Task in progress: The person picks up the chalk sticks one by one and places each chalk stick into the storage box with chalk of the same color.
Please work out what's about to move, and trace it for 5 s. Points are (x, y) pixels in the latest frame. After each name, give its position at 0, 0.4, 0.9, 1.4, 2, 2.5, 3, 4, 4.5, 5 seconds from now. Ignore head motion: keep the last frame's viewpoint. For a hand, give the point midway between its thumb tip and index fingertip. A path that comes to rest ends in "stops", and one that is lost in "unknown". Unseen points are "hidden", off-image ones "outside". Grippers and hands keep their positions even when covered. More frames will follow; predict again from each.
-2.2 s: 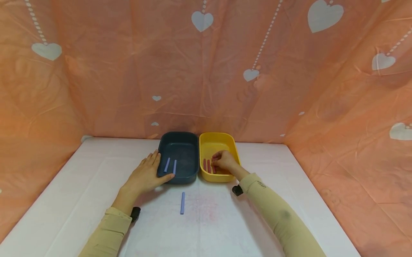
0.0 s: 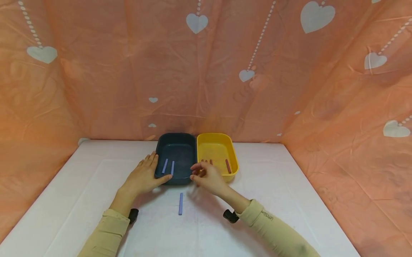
blue chalk stick: (181, 203) (181, 203) (181, 203) (181, 204) (180, 204) (179, 205) (179, 205) (183, 186) (182, 171) (180, 165)
right hand: (188, 174) (182, 186) (178, 196) (177, 201) (176, 199) (174, 198) (174, 199) (179, 179) (179, 165) (177, 158)

